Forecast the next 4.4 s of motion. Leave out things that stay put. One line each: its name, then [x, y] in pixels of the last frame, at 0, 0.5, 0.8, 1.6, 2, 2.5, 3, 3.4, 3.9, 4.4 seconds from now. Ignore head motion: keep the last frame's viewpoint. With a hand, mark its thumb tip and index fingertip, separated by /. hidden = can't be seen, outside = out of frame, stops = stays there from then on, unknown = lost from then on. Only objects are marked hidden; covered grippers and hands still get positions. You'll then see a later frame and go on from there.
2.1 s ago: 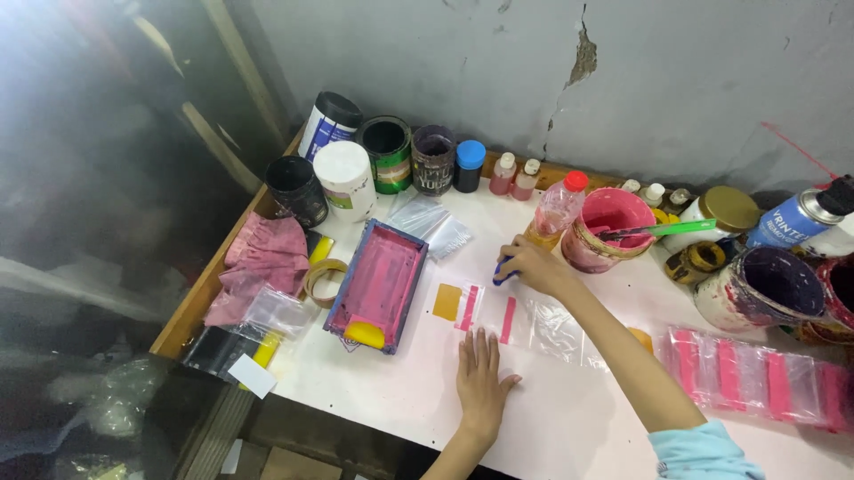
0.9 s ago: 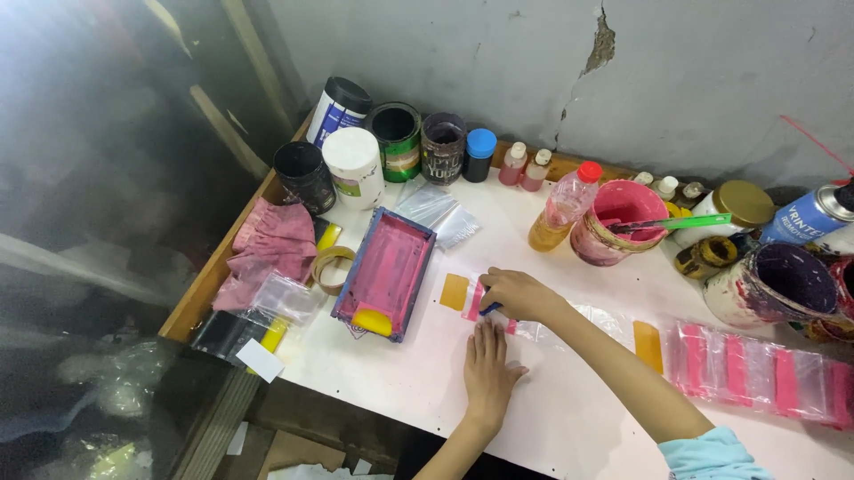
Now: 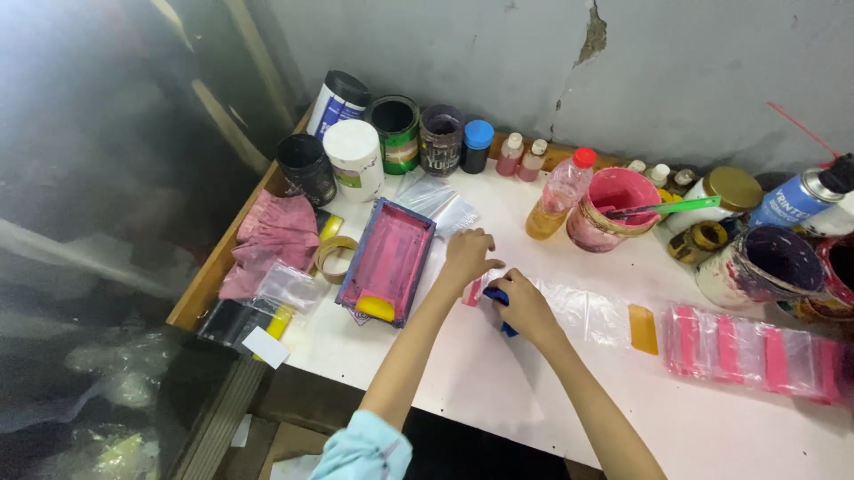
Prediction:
blue cloth: [499, 301] [497, 302] [493, 301] [488, 308] [492, 312] [569, 316] [559, 320] [591, 345] [506, 319] [498, 309]
left hand: [502, 265]/[491, 250] [496, 270]/[491, 249] [494, 269]/[491, 244] [490, 266]/[489, 244] [489, 267]/[489, 246] [504, 244]/[492, 226] [548, 325]/[553, 321] [568, 360]/[569, 355] [487, 294]/[499, 289] [487, 282]/[494, 284]
right hand: [495, 304]/[489, 290] [495, 306]/[489, 292] [495, 307]/[488, 293] [490, 315]/[484, 302] [489, 316]/[481, 305] [568, 299]/[573, 286] [561, 322]/[568, 301] [596, 336]/[595, 327] [501, 311]/[504, 300] [499, 309]/[500, 309]

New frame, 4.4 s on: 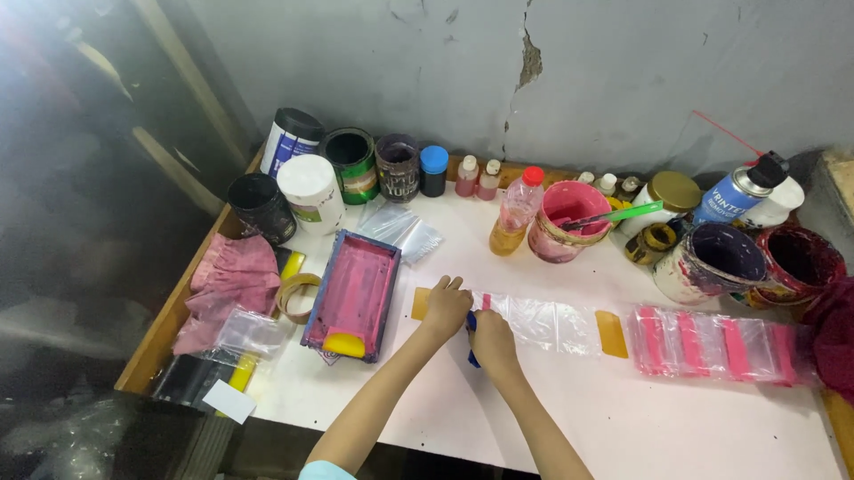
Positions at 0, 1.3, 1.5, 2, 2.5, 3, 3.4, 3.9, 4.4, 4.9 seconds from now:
blue cloth: [471, 331] [474, 336] [466, 347] [508, 305] [474, 294] [474, 301] [473, 300] [474, 286] [465, 287] [434, 290]
left hand: [458, 304]/[466, 305] [459, 308]/[467, 304] [459, 308]/[467, 303] [457, 332]/[469, 318] [455, 370]/[462, 335] [462, 373]/[464, 336] stops
right hand: [472, 330]/[473, 330] [469, 337]/[472, 329] [469, 345]/[471, 337] [522, 313]/[504, 295] [479, 313]/[465, 319] [482, 327]/[471, 331] [479, 319]/[472, 329] [476, 298]/[463, 308] [467, 291]/[452, 301] [444, 309]/[433, 317]

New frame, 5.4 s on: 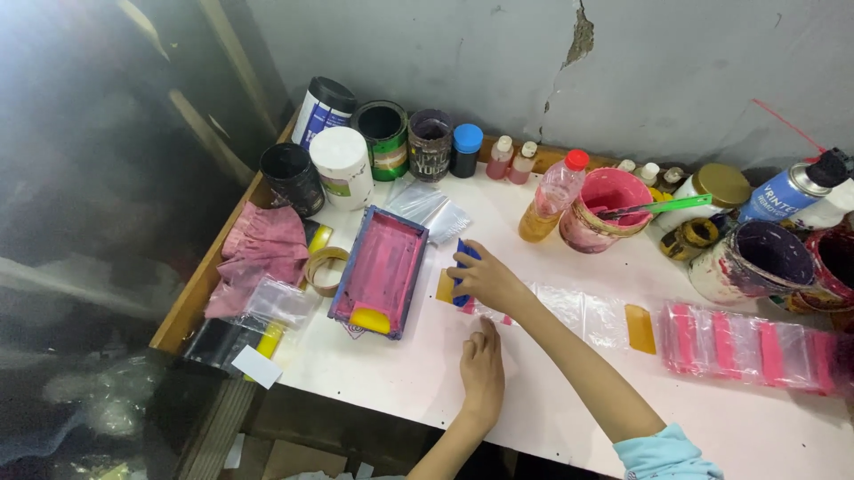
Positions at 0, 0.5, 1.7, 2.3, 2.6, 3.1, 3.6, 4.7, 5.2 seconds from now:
blue cloth: [463, 272] [459, 274] [483, 313] [466, 300] [460, 303] [455, 310] [450, 311] [451, 314] [465, 327]
left hand: [489, 358]/[487, 321] [489, 356]/[488, 320] [456, 270]/[451, 264] [466, 278]/[455, 262] [463, 277]/[456, 255] [460, 273]/[454, 257] [459, 274]/[454, 256] [460, 275]/[453, 254] [458, 277]/[455, 265]
right hand: [472, 290]/[458, 298] [466, 290]/[459, 302] [476, 315]/[472, 300] [463, 312]/[470, 295] [462, 311]/[468, 291] [458, 316]/[466, 305] [456, 319]/[461, 312] [456, 323]/[456, 313] [480, 344]/[469, 320]

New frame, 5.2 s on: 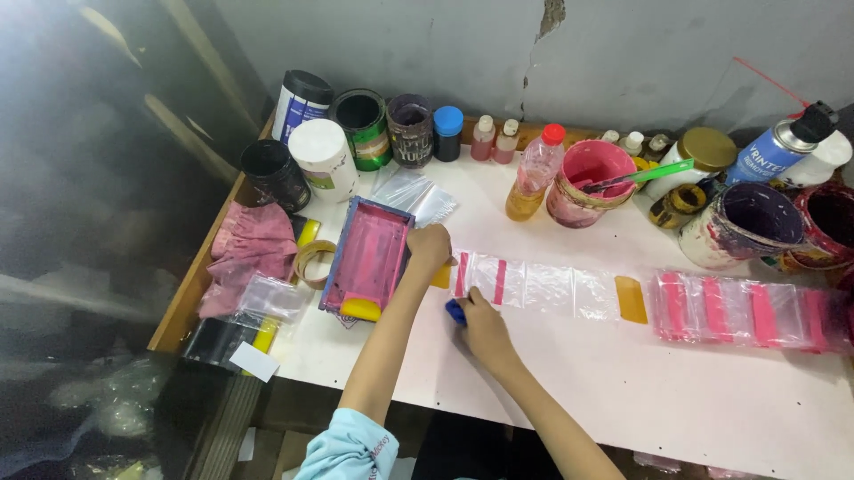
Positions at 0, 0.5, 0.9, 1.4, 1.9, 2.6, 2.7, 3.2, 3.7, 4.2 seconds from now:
blue cloth: [455, 312] [437, 301] [447, 323] [452, 313] [443, 322] [454, 339] [449, 341] [444, 344] [450, 313] [438, 306]
left hand: [447, 263]/[444, 252] [452, 264]/[439, 243] [457, 264]/[437, 240] [456, 261]/[441, 236] [454, 262]/[443, 242] [457, 268]/[445, 244] [457, 264]/[444, 245] [459, 248]/[446, 243] [456, 256]/[441, 241] [455, 256]/[442, 239]
right hand: [470, 327]/[459, 305] [449, 307]/[444, 297] [460, 347]/[448, 310] [475, 327]/[460, 315] [461, 335]/[452, 326] [463, 342]/[456, 316] [461, 350]/[452, 320] [457, 357]/[447, 323] [455, 315]/[454, 292] [447, 307]/[448, 290]

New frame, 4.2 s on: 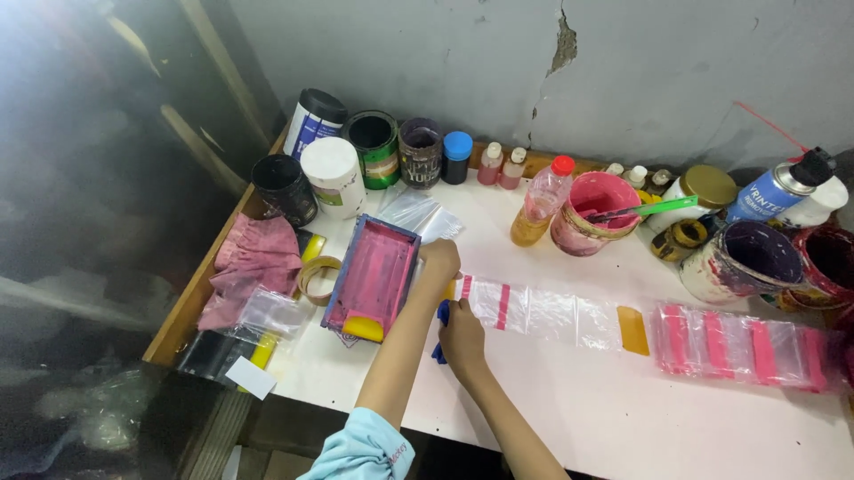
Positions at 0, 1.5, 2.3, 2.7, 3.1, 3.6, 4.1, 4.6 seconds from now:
blue cloth: [442, 327] [476, 334] [494, 396] [471, 396] [448, 388] stops
blue screen printing frame with pink ink: [371, 276] [371, 276] [371, 276] [371, 276] [371, 281] [398, 264] [565, 314] [558, 322]
yellow squeegee: [363, 327] [363, 327] [363, 327] [362, 327] [362, 328] [399, 324] [565, 367] [559, 371]
left hand: [458, 277]/[445, 259] [489, 280]/[487, 270] [470, 291]/[467, 282] [382, 279]/[366, 275] [335, 293]/[331, 290] [359, 298]/[354, 287] [528, 334]/[524, 333] [522, 337]/[522, 342]
right hand: [449, 328]/[450, 311] [488, 336]/[487, 326] [479, 407]/[482, 354] [470, 385]/[461, 380] [409, 328]/[411, 312] [442, 309]/[443, 286] [608, 361]/[624, 338] [601, 362]/[613, 341]

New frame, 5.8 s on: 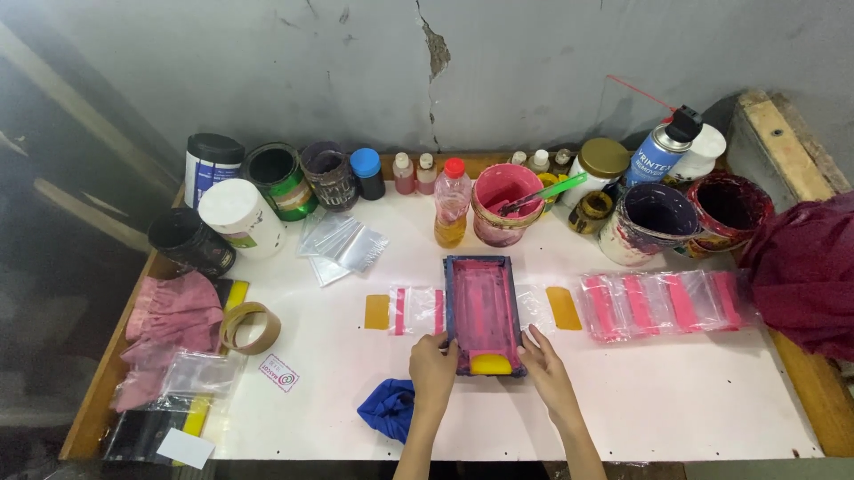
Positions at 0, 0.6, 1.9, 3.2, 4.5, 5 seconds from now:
yellow squeegee: [490, 364] [489, 365] [486, 363] [486, 342] [487, 284] [482, 298]
left hand: [453, 339]/[452, 338] [455, 339]/[452, 334] [444, 366]/[457, 287] [430, 330]/[458, 283] stops
right hand: [520, 348]/[529, 324] [517, 353]/[527, 326] [485, 370]/[491, 335] [491, 350]/[483, 341] [498, 287]/[480, 284] [495, 306]/[480, 299]

